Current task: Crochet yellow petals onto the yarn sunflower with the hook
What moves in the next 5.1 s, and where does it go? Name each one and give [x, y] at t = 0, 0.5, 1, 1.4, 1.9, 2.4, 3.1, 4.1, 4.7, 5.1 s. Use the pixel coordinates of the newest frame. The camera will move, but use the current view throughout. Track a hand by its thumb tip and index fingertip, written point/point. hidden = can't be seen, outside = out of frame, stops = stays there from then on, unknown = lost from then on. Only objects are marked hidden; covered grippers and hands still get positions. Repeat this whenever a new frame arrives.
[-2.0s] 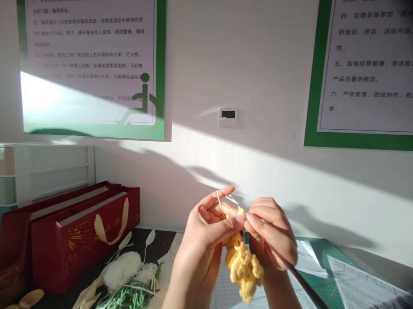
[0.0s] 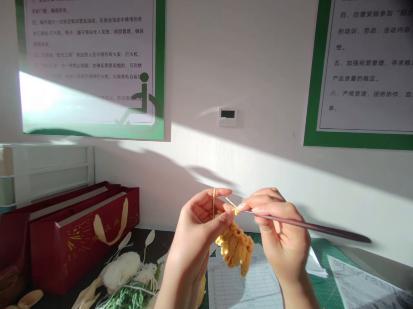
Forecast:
dark purple crochet hook: [300, 224] [300, 252] [274, 263] [303, 222] [263, 196] [271, 207] [276, 212] [266, 199] stops
yellow crocheted sunflower: [236, 245] [235, 248] [246, 259] [241, 247] [245, 250] [237, 246] [234, 269] [234, 256] [232, 254] [237, 253]
left hand: [242, 209]/[231, 195] [240, 210]/[228, 190] [249, 211]/[234, 187] [239, 205]/[226, 186] [244, 213]/[236, 192] [245, 211]/[230, 190] [250, 228]/[234, 184] [247, 215]/[235, 195] stops
right hand: [257, 214]/[253, 217] [250, 219]/[247, 224] [249, 213]/[247, 214] [262, 213]/[262, 213] [254, 192]/[253, 200] [247, 202]/[250, 206] [258, 214]/[254, 218] [248, 202]/[246, 206] [251, 199]/[249, 203] [249, 202]/[245, 205]

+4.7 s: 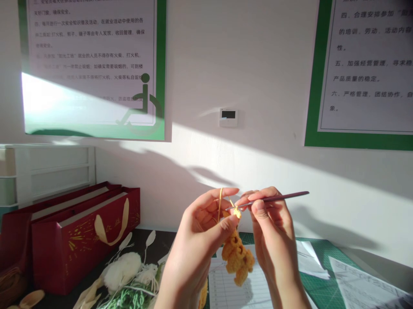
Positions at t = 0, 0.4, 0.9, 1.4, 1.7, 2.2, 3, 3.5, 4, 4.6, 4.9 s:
dark purple crochet hook: [268, 200] [271, 199] [272, 197] [273, 198] [278, 199] [280, 198] [276, 199] [282, 202] [297, 224] [277, 238] [258, 246]
yellow crocheted sunflower: [237, 255] [243, 254] [242, 255] [238, 255] [239, 256] [243, 260] [240, 266] [241, 268] [244, 262] [241, 258] [234, 249]
left hand: [247, 213]/[238, 193] [249, 214]/[239, 193] [249, 215]/[240, 200] [245, 217]/[235, 199] [246, 214]/[236, 197] [249, 222]/[238, 197] [248, 225]/[240, 200] [252, 229]/[243, 204] [246, 226]/[241, 202] [240, 218]/[232, 194] [240, 204]/[231, 183]
right hand: [255, 199]/[254, 204] [253, 202]/[249, 206] [264, 198]/[261, 201] [265, 199]/[262, 202] [263, 200]/[261, 204] [263, 198]/[262, 204] [265, 202]/[262, 207] [268, 210]/[265, 212] [261, 224]/[258, 225] [239, 228]/[243, 227] [243, 216]/[241, 218]

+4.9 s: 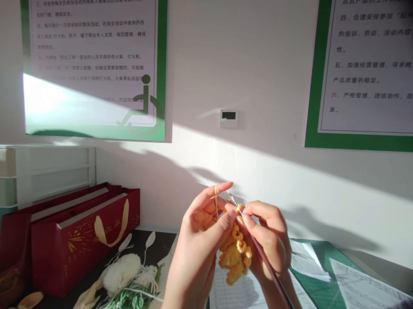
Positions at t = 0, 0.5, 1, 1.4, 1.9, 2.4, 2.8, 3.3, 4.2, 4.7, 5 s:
dark purple crochet hook: [259, 249] [297, 206] [266, 201] [283, 210] [295, 278] [292, 211] [266, 202] [269, 206] [284, 207] [289, 208] [286, 213]
yellow crocheted sunflower: [235, 252] [250, 265] [249, 261] [242, 259] [253, 282] [258, 283] [245, 263] [245, 249] [263, 253] [250, 244] [251, 251]
left hand: [241, 207]/[232, 186] [245, 211]/[226, 175] [241, 211]/[223, 173] [244, 205]/[219, 174] [267, 233]/[247, 193] [262, 240]/[231, 175] [252, 219]/[215, 171] [240, 206]/[214, 171] [261, 231]/[232, 167] [261, 245]/[236, 176] [257, 256]/[236, 179]
right hand: [244, 219]/[242, 221] [274, 205]/[272, 211] [255, 200]/[251, 209] [257, 207]/[258, 210] [262, 233]/[264, 235] [286, 209]/[280, 221] [251, 203]/[246, 208] [244, 203]/[247, 204] [263, 202]/[267, 205] [264, 205]/[272, 206] [263, 209]/[265, 211]

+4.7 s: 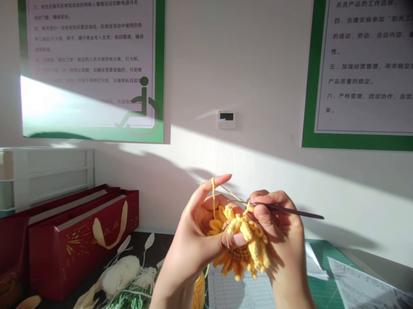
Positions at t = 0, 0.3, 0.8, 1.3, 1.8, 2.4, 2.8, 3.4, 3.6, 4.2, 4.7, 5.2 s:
dark purple crochet hook: [277, 208] [274, 212] [283, 212] [295, 210] [316, 214] [337, 257] [329, 263] [280, 267] [322, 257] [279, 209] [304, 263] [291, 224]
yellow crocheted sunflower: [241, 242] [240, 248] [242, 251] [240, 249] [241, 248] [240, 247] [242, 249] [234, 234] [235, 240] [236, 238] [236, 244] [247, 260]
left hand: [250, 243]/[229, 178] [246, 253]/[228, 181] [246, 259]/[233, 185] [245, 256]/[231, 187] [246, 256]/[235, 190] [244, 253]/[230, 189] [246, 255]/[233, 189] [250, 240]/[224, 173] [244, 238]/[211, 165] [242, 241]/[226, 179] [254, 254]/[230, 175] [253, 251]/[224, 172]
right hand: [255, 205]/[263, 206] [252, 209]/[255, 210] [265, 208]/[264, 212] [276, 209]/[272, 214] [287, 216]/[287, 217] [282, 229]/[286, 237] [281, 235]/[283, 238] [261, 225]/[255, 224] [264, 225]/[266, 224] [259, 205]/[262, 213] [265, 228]/[266, 237] [267, 215]/[274, 219]

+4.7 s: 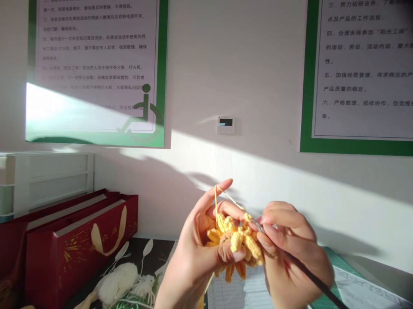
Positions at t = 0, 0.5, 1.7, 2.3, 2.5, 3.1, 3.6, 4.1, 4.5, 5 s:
dark purple crochet hook: [294, 260] [283, 226] [297, 250] [290, 243] [289, 262] [290, 223] [262, 209] [273, 206] [279, 209] [310, 227]
yellow crocheted sunflower: [235, 244] [245, 258] [239, 264] [233, 262] [229, 263] [235, 265] [232, 254] [226, 248] [227, 248] [232, 253]
left hand: [251, 253]/[230, 182] [250, 249]/[224, 179] [247, 232]/[226, 180] [245, 234]/[227, 181] [240, 233]/[221, 181] [251, 248]/[233, 185] [253, 234]/[235, 190] [241, 234]/[231, 190] [240, 230]/[232, 192] [243, 230]/[235, 194]
right hand: [262, 231]/[261, 237] [263, 219]/[269, 222] [259, 239]/[260, 243] [259, 238]/[258, 239] [254, 237]/[252, 241] [280, 226]/[274, 232] [256, 211]/[251, 221] [267, 209]/[259, 212] [269, 212]/[264, 217] [276, 224]/[274, 227]

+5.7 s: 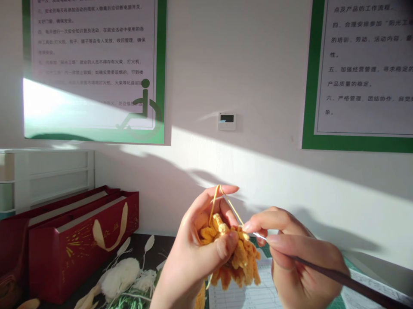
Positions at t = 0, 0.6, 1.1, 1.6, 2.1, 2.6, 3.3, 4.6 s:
dark purple crochet hook: [326, 272] [288, 275] [307, 253] [273, 203] [281, 214] [282, 260] [294, 216] [276, 218]
yellow crocheted sunflower: [232, 253] [231, 249] [232, 240] [228, 239] [228, 241] [222, 236] [227, 254] [226, 240]
left hand: [247, 232]/[235, 191] [251, 232]/[232, 185] [241, 224]/[220, 173] [246, 224]/[232, 187] [241, 210]/[226, 182] [248, 222]/[224, 186] [249, 236]/[233, 192] [253, 224]/[227, 189]
right hand: [277, 244]/[270, 250] [248, 246]/[252, 242] [259, 227]/[260, 225] [267, 199]/[261, 214] [260, 207]/[262, 221] [240, 226]/[243, 234] [278, 215]/[273, 221] [241, 214]/[242, 217]

